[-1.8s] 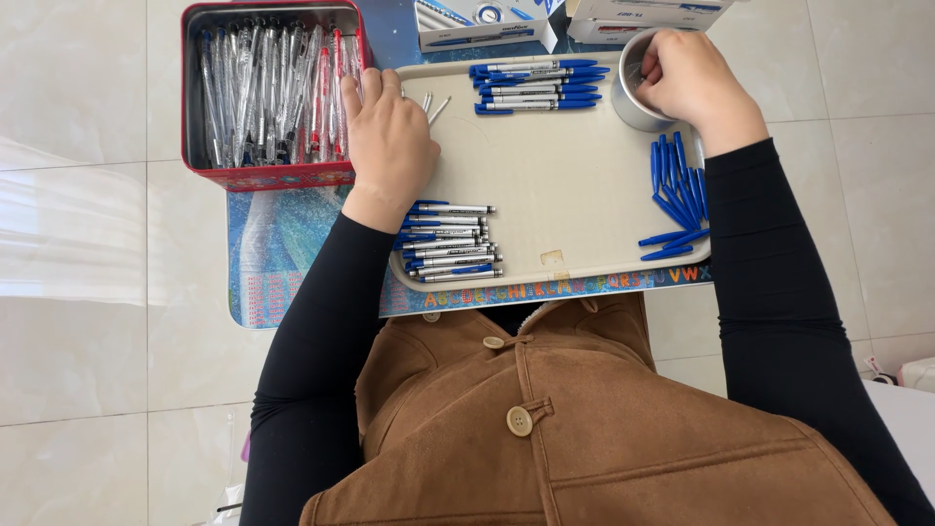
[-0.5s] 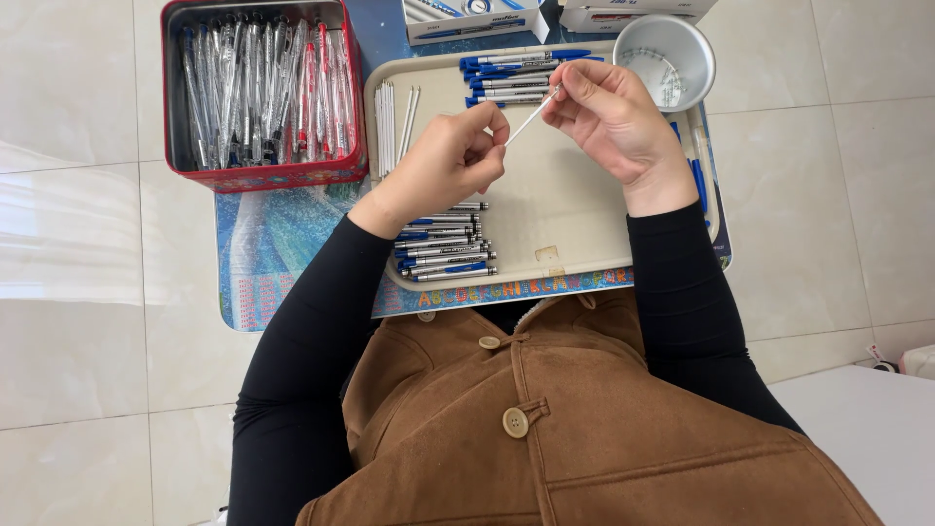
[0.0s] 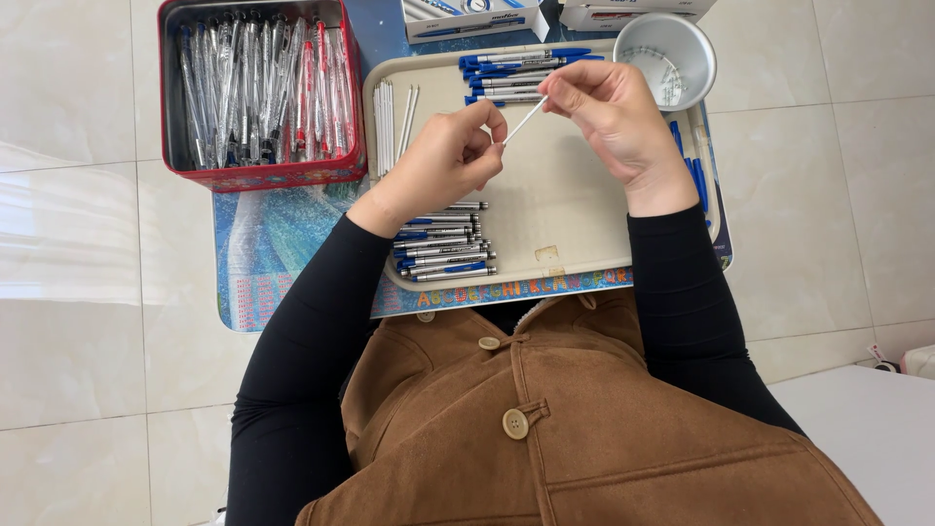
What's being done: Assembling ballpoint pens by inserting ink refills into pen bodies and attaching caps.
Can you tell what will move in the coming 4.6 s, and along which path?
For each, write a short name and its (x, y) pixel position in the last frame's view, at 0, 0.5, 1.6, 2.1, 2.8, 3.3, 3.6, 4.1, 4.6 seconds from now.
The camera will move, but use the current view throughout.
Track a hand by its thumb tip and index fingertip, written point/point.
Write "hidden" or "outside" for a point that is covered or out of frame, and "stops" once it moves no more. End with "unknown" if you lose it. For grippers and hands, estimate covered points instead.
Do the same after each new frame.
white ink refill: (523, 121) (517, 102) (512, 90) (479, 66) (486, 81) (499, 54) (509, 34) (500, 37) (479, 77)
blue pen grip section: hidden hidden (597, 170) (533, 72) (533, 81) (512, 108) (526, 68) (525, 68) (532, 77)
silver pen barrel with blue clip: (457, 205) (457, 205) (457, 205) (457, 205) (457, 205) (457, 205) (457, 205) (457, 205) (481, 146)
small metal spring: (545, 99) (531, 82) (525, 72) hidden hidden hidden hidden hidden hidden
left hand: (494, 153)/(497, 149) (503, 128)/(499, 139) (493, 125)/(498, 121) (440, 64)/(440, 79) (451, 84)/(454, 84) (480, 89)/(475, 105) (426, 49)/(407, 53) (466, 199)/(450, 178) (484, 154)/(473, 163)
right hand: (548, 85)/(543, 88) (597, 91)/(595, 77) (595, 179)/(599, 165) (523, 79)/(521, 67) (529, 87)/(523, 75) (508, 118)/(506, 105) (521, 83)/(523, 69) (521, 81)/(525, 74) (525, 83)/(513, 75)

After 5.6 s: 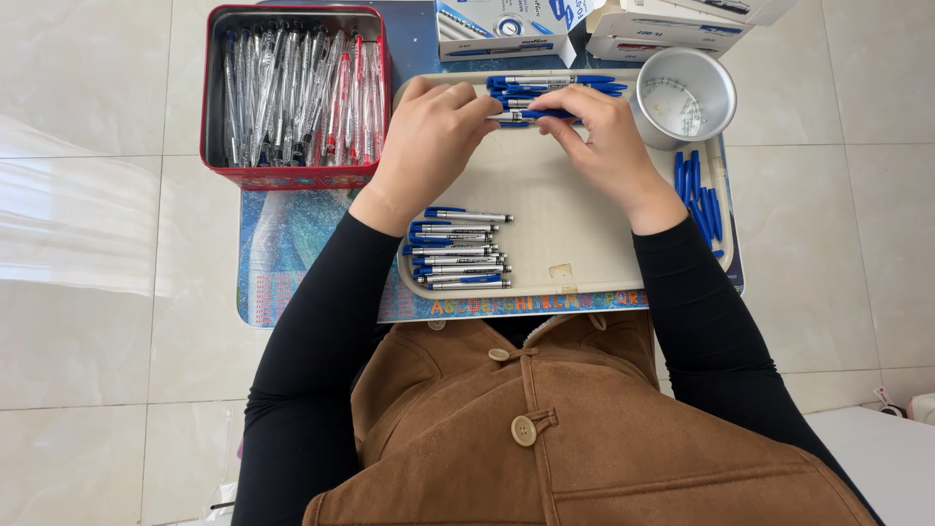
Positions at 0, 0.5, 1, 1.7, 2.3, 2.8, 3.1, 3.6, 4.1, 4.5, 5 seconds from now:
blue pen grip section: (551, 114) (535, 121) (548, 113) (542, 113) (550, 122) (555, 120) (554, 120) (539, 132) (531, 139) (460, 169) (466, 166)
silver pen barrel with blue clip: (504, 115) (507, 119) (512, 112) (510, 112) (514, 120) (513, 119) (510, 118) (520, 131) (486, 101) (394, 99) (392, 94)
left hand: (495, 118)/(493, 109) (500, 118)/(497, 114) (500, 109)/(501, 105) (499, 108)/(497, 106) (507, 119)/(504, 112) (504, 116)/(502, 113) (506, 116)/(500, 113) (512, 122)/(498, 131) (456, 75)/(509, 110) (375, 56)/(407, 130) (353, 53)/(420, 115)
right hand: (538, 119)/(530, 109) (540, 118)/(527, 106) (542, 114)/(544, 118) (550, 99)/(545, 131) (545, 107)/(540, 136) (531, 130)/(534, 119) (528, 134)/(530, 117) (538, 135)/(538, 152) (527, 149)/(513, 146) (532, 127)/(518, 133) (527, 137)/(516, 133)

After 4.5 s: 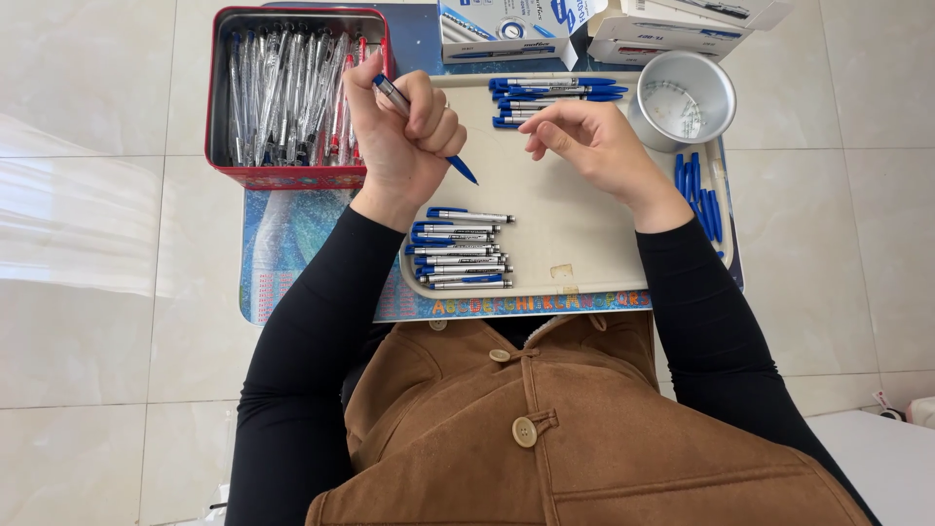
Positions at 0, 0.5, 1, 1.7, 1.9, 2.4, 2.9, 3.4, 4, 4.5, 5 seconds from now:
blue pen grip section: (463, 169) (470, 166) (512, 219) (587, 102) (585, 102) (598, 103) (598, 103) (598, 103) hidden hidden hidden
silver pen barrel with blue clip: (399, 99) (396, 94) (478, 164) (537, 94) (535, 97) (541, 99) (541, 99) (541, 99) hidden hidden hidden
white ink refill: hidden hidden hidden hidden hidden hidden hidden (442, 114) (532, 114) (539, 117) (534, 122)
left hand: (381, 57)/(411, 130) (359, 53)/(424, 115) (451, 105)/(463, 155) (391, 69)/(447, 47) (459, 73)/(462, 75) (422, 115)/(412, 112) (437, 129)/(422, 118) (439, 125)/(426, 118) (509, 140)/(504, 142) (515, 147)/(512, 153) (516, 145)/(512, 152)
right hand: (535, 128)/(521, 134) (530, 138)/(519, 135) (517, 200)/(500, 190) (583, 105)/(575, 93) (580, 108)/(580, 91) (678, 82)/(676, 90) (678, 92)/(656, 91) (667, 109)/(667, 112) (583, 73)/(567, 66) (567, 77)/(562, 74) (546, 93)/(544, 87)

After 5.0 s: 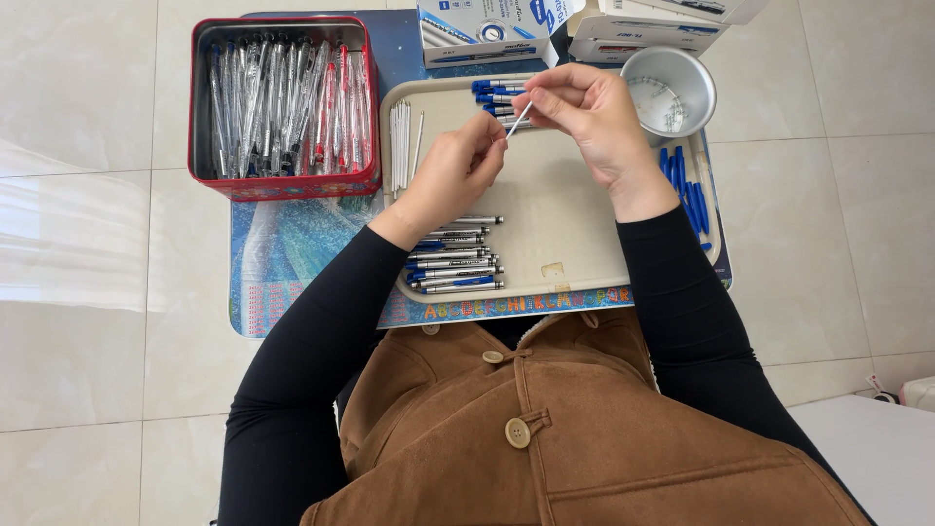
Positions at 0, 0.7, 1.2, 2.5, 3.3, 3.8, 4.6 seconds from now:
white ink refill: (517, 121) (521, 107) (520, 106) (514, 137) (529, 123) (540, 114) (525, 129)
blue pen grip section: hidden hidden (661, 161) (556, 151) (545, 163) (567, 136) (572, 140)
silver pen barrel with blue clip: (476, 219) (476, 219) (476, 219) (476, 219) (476, 219) (476, 206) (480, 122)
small metal spring: (530, 102) (532, 92) (531, 90) (530, 139) hidden hidden hidden
left hand: (500, 146)/(497, 152) (503, 136)/(499, 143) (502, 135)/(496, 142) (486, 137)/(490, 135) (527, 149)/(559, 129) (469, 207)/(464, 208) (468, 118)/(472, 116)
right hand: (527, 92)/(525, 87) (652, 164)/(661, 164) (659, 174)/(671, 172) (560, 161)/(563, 156) (544, 169)/(535, 160) (569, 145)/(562, 134) (574, 145)/(571, 134)

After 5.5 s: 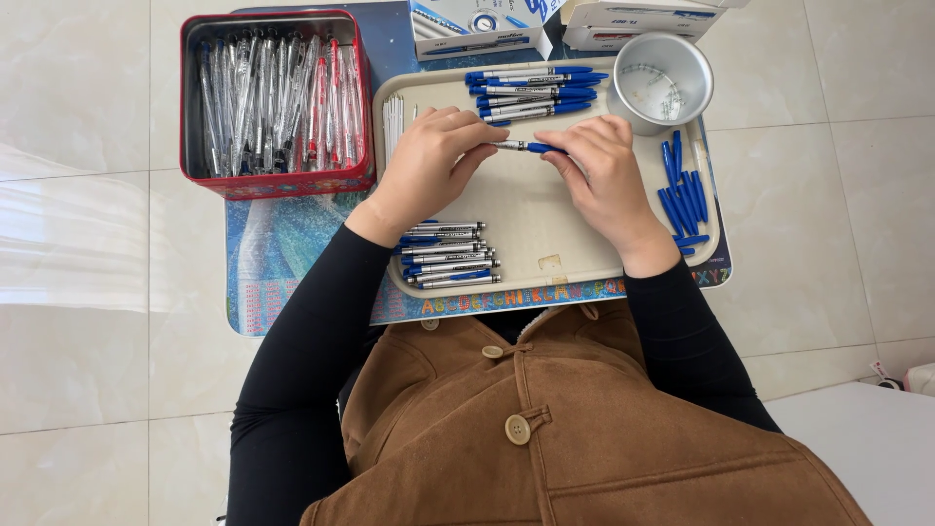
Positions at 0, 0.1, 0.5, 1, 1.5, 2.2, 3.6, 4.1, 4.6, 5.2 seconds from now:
blue pen grip section: (546, 148) (548, 147) (544, 154) (540, 154) (544, 157) (551, 162) (515, 176) (427, 173) (464, 179) (565, 73)
silver pen barrel with blue clip: (507, 145) (507, 143) (503, 152) (505, 151) (505, 157) (505, 159) (464, 112) (342, 107) (381, 115) (511, 77)
left hand: (494, 142)/(503, 140) (493, 138)/(502, 139) (495, 151)/(495, 149) (504, 153)/(505, 147) (505, 158)/(503, 155) (506, 160)/(502, 158) (437, 86)/(469, 96) (312, 64)/(388, 56) (348, 76)/(412, 153) (322, 72)/(410, 58)
right hand: (546, 150)/(536, 138) (545, 150)/(538, 140) (541, 157)/(536, 149) (549, 146)/(542, 153) (537, 159)/(542, 159) (534, 166)/(534, 156) (516, 196)/(514, 158) (533, 165)/(535, 134) (474, 199)/(470, 167) (560, 76)/(554, 71)

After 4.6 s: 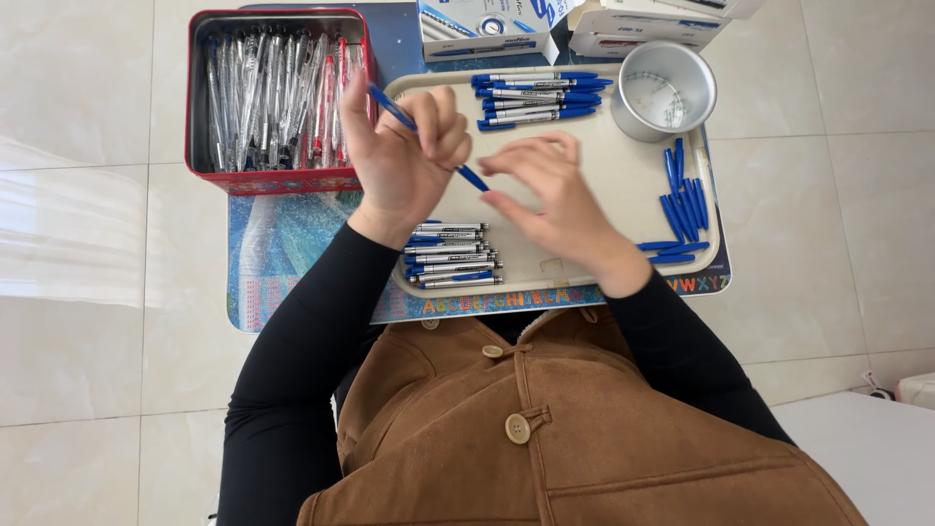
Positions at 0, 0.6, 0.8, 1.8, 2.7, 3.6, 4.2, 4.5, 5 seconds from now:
blue pen grip section: (473, 178) (571, 78) (569, 78) (587, 83) (587, 83) hidden hidden hidden hidden
silver pen barrel with blue clip: (396, 113) (518, 80) (518, 78) (526, 83) (526, 83) hidden hidden hidden hidden
white ink refill: hidden hidden hidden (439, 128) (525, 139) (537, 129) (527, 131) (526, 133) (532, 145)
blue pen grip section: hidden hidden hidden hidden hidden hidden hidden (665, 159) (582, 165)
small metal spring: hidden hidden hidden hidden hidden (562, 123) (543, 126) (543, 127) (549, 146)
left hand: (361, 73)/(421, 152) (335, 68)/(424, 58) (339, 61)/(425, 61) (427, 131)/(416, 121) (500, 157)/(505, 144) (499, 144)/(507, 136) (502, 145)/(502, 146) (498, 146)/(499, 147) (505, 144)/(507, 148)
right hand: (480, 200)/(477, 168) (566, 81)/(560, 76) (569, 89)/(560, 72) (674, 94)/(664, 95) (596, 103)/(595, 99) (570, 119)/(569, 115) (656, 146)/(667, 145) (661, 165)/(670, 161) (565, 167)/(572, 153)

